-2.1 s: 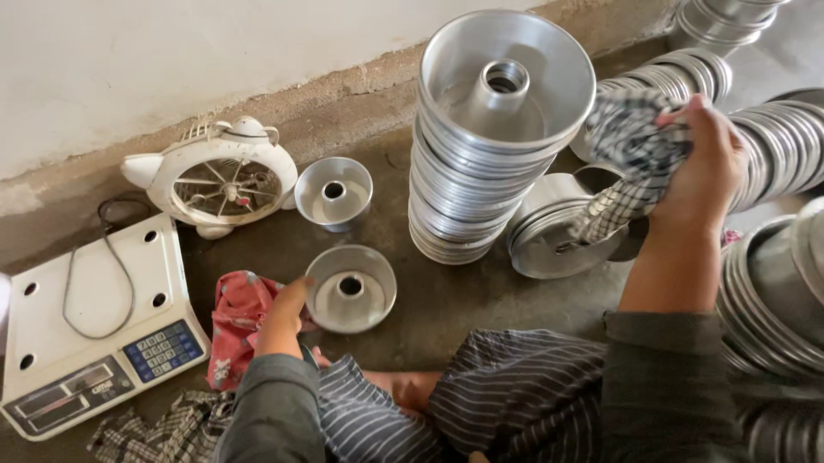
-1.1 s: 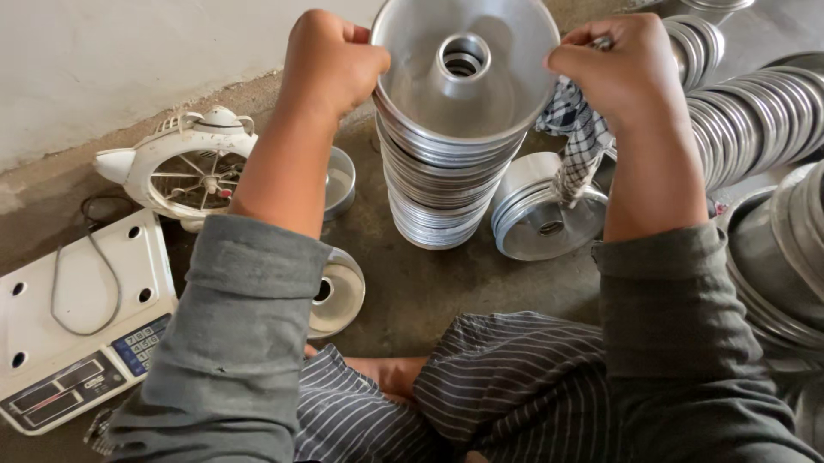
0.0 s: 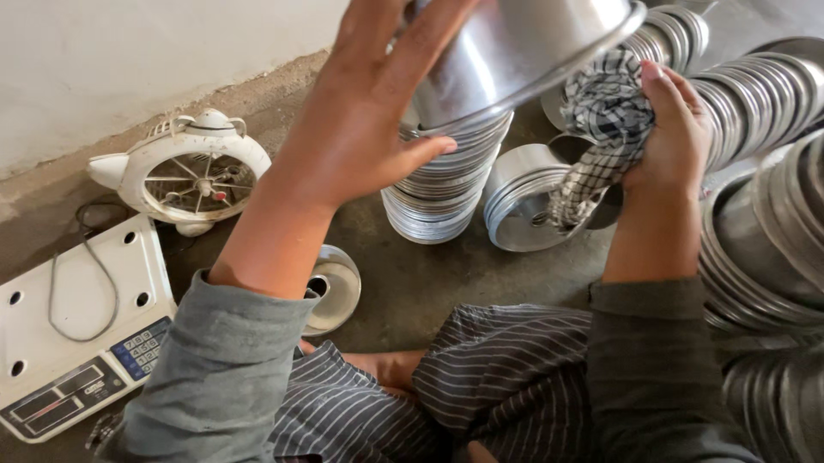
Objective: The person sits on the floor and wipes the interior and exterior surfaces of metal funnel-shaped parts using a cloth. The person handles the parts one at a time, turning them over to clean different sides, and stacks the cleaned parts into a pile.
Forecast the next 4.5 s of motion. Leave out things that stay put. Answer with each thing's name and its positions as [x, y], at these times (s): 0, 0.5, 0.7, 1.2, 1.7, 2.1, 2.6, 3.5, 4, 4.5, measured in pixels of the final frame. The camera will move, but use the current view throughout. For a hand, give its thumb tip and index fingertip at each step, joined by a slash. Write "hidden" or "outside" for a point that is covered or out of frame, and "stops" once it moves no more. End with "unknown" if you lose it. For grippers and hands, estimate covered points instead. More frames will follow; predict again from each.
black-and-white checked wiping cloth: [603, 126] [595, 121] [610, 115] [424, 155] [418, 253] [378, 283] [387, 286] [403, 292] [380, 238] [410, 346]
aluminium tube cake pan: [521, 51] [464, 52] [310, 62] [390, 280] [389, 299] [368, 286] [367, 284] [328, 284] [319, 283] [334, 267]
left hand: [452, 148]/[457, 12] [453, 134]/outside [319, 124]/[184, 51] [335, 260]/[331, 255] [377, 273]/[390, 284] [342, 273]/[374, 272] [344, 288]/[374, 278] [343, 300]/[345, 281] [303, 274]/[328, 263] [351, 290]/[353, 269]
right hand: [653, 66]/[653, 59] [657, 73]/[644, 68] [691, 66]/[657, 60] [454, 209]/[443, 170] [387, 305]/[386, 286] [387, 325]/[384, 312] [376, 323]/[369, 303] [392, 258]/[370, 282] [390, 297]/[369, 269] [365, 332]/[367, 276]

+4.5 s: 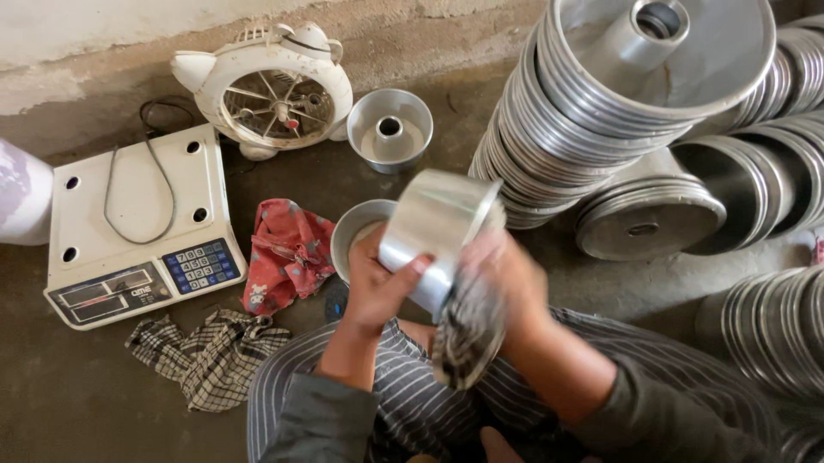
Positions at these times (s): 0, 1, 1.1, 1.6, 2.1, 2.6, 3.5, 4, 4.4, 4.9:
black-and-white checked wiping cloth: [466, 328] [370, 267] [379, 244] [717, 150] [668, 148] [670, 147] [513, 289] [490, 350] [479, 342] [549, 307]
aluminium tube cake pan: [438, 238] [370, 233] [391, 238] stops
aluminium tube cake pan: [661, 33] [661, 33] [661, 33] [661, 33] [609, 37] [618, 31] [475, 275] [481, 278] [483, 270] [471, 286]
aluminium tube cake pan: hidden hidden hidden hidden hidden hidden [438, 275] [443, 286] [436, 271] [406, 253]
left hand: [415, 257]/[418, 234] [341, 199]/[342, 199] [337, 197]/[339, 197] [478, 29]/[468, 9] [503, 30]/[491, 29] [520, 13]/[509, 8] [440, 267]/[427, 271] [440, 259]/[444, 273] [429, 257]/[437, 258] [390, 256]/[431, 249]
right hand: [424, 303]/[432, 244] [380, 288]/[375, 259] [379, 279]/[384, 246] [740, 76]/[766, 52] [682, 67]/[695, 63] [682, 62]/[690, 52] [486, 301]/[508, 274] [467, 316]/[477, 308] [464, 330]/[483, 323] [522, 278]/[537, 265]

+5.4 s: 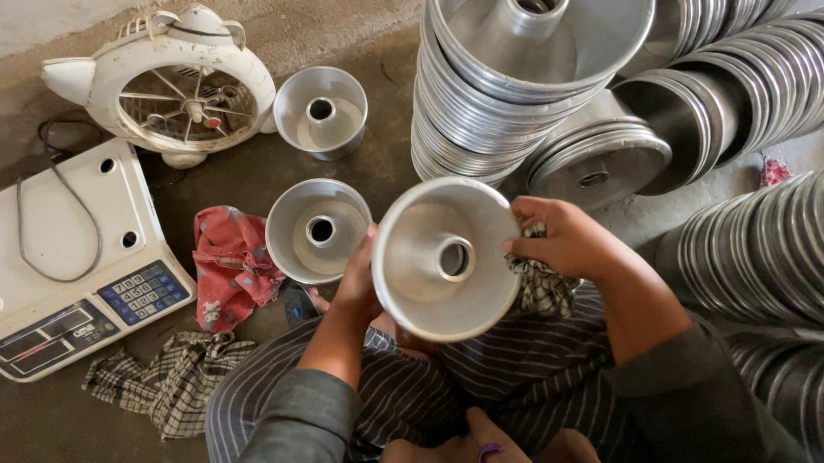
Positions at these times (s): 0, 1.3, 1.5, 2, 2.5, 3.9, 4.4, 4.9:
black-and-white checked wiping cloth: [541, 277] [517, 226] [501, 218] [574, 237] [579, 210] hidden hidden [405, 262]
aluminium tube cake pan: [447, 258] [434, 213] [421, 221] [460, 262] [466, 263] [382, 223] [419, 226] [358, 224]
left hand: [367, 228]/[404, 223] [354, 199]/[371, 214] [333, 193]/[377, 186] [450, 333]/[420, 237] [455, 330]/[425, 242] [349, 246]/[371, 216] [393, 253]/[383, 230] [321, 235]/[328, 209]
right hand: [509, 247]/[510, 228] [491, 197]/[499, 172] [476, 202]/[480, 174] [538, 193]/[558, 187] [596, 151]/[584, 147] [390, 252]/[379, 224] [396, 236]/[391, 206] [395, 198]/[367, 210]

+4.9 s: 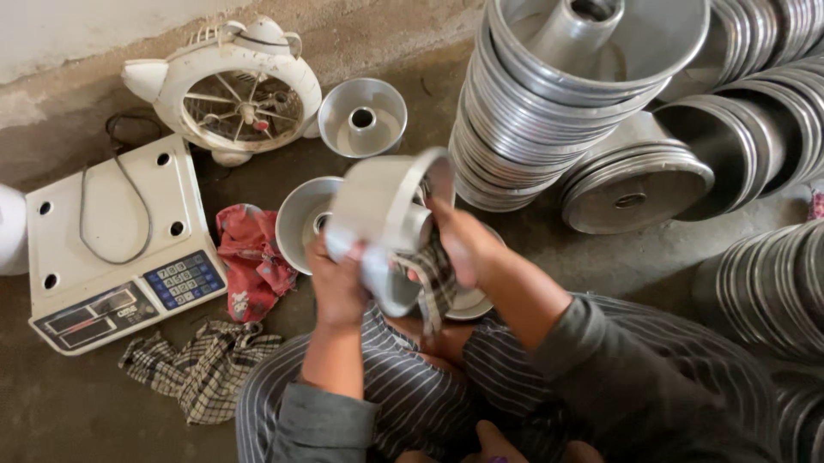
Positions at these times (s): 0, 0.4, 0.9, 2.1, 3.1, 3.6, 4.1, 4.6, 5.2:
black-and-white checked wiping cloth: [431, 270] [443, 167] [408, 282] [438, 209] [408, 206] [462, 153] [422, 157] [543, 203] [519, 274]
aluminium tube cake pan: hidden [379, 225] hidden [341, 252] [297, 221] [359, 217] hidden [285, 244] [321, 227]
aluminium tube cake pan: [472, 293] [472, 293] [472, 293] [472, 293] [472, 293] [472, 293] [472, 293] [472, 293] [455, 251]
left hand: [355, 237]/[362, 213] [299, 214]/[342, 190] [358, 235]/[357, 222] [323, 234]/[350, 251] [382, 228]/[379, 231] [301, 228]/[326, 208] [393, 229]/[402, 237] [351, 233]/[342, 232] [413, 251]/[402, 250]
right hand: [426, 206]/[397, 216] [475, 168]/[468, 156] [399, 281]/[376, 258] [417, 252]/[393, 233] [404, 266]/[390, 221] [473, 179]/[469, 150] [414, 201]/[392, 167] [561, 173]/[550, 158] [499, 254]/[512, 249]

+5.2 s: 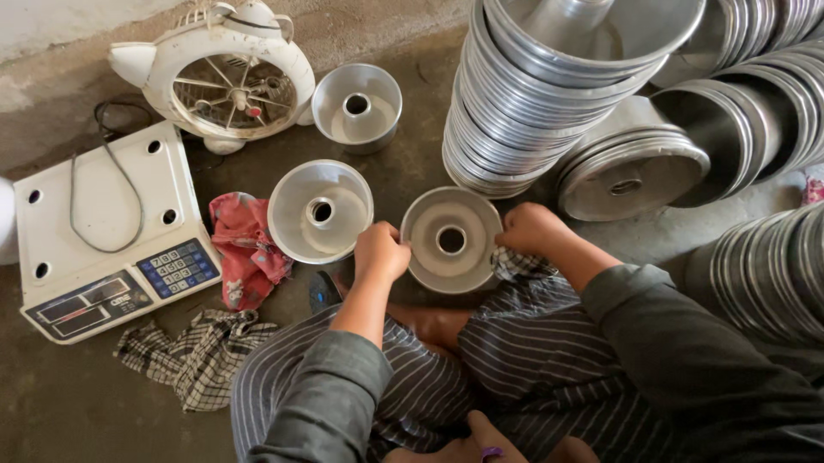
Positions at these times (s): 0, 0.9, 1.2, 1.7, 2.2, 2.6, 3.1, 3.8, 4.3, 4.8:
black-and-white checked wiping cloth: [515, 264] [526, 233] [525, 233] [465, 170] [460, 187] [457, 198] [454, 210] [483, 197] [472, 201] [482, 177]
aluminium tube cake pan: [451, 239] [421, 193] [400, 173] [437, 212] [463, 250] [427, 245] [428, 243] [431, 241] [424, 244] [394, 224]
left hand: [409, 240]/[398, 240] [372, 232]/[362, 166] [355, 227]/[337, 156] [375, 198]/[385, 183] [469, 272]/[438, 234] [432, 238]/[430, 224] [412, 225]/[423, 215] [435, 241]/[431, 225] [430, 240]/[427, 233] [334, 205]/[361, 199]
right hand: [495, 243]/[508, 238] [503, 205]/[505, 203] [502, 202]/[504, 204] [476, 214]/[474, 156] [436, 228]/[426, 209] [426, 267]/[420, 240] [434, 273]/[431, 243] [422, 254]/[419, 223] [423, 255]/[420, 226] [471, 223]/[471, 173]

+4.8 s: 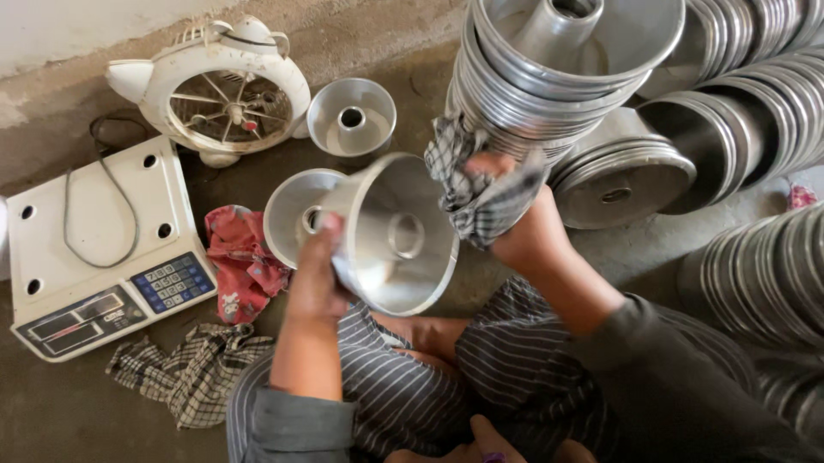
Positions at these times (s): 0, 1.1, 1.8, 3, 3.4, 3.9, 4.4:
black-and-white checked wiping cloth: [476, 186] [507, 220] [473, 171] [457, 234] [478, 259] [561, 193] [639, 108]
aluminium tube cake pan: [390, 234] [403, 261] [436, 241] [382, 239] [428, 242] [309, 210] [279, 197]
left hand: [330, 217]/[357, 210] [308, 206]/[357, 213] [434, 258]/[429, 269] [345, 242]/[376, 233] [416, 276]/[425, 269] [358, 244]/[338, 238] outside
right hand: [466, 232]/[466, 183] [475, 231]/[456, 226] [451, 193]/[454, 179] [451, 261]/[439, 254] [466, 237]/[452, 237] [624, 142]/[609, 135] [660, 32]/[664, 38]

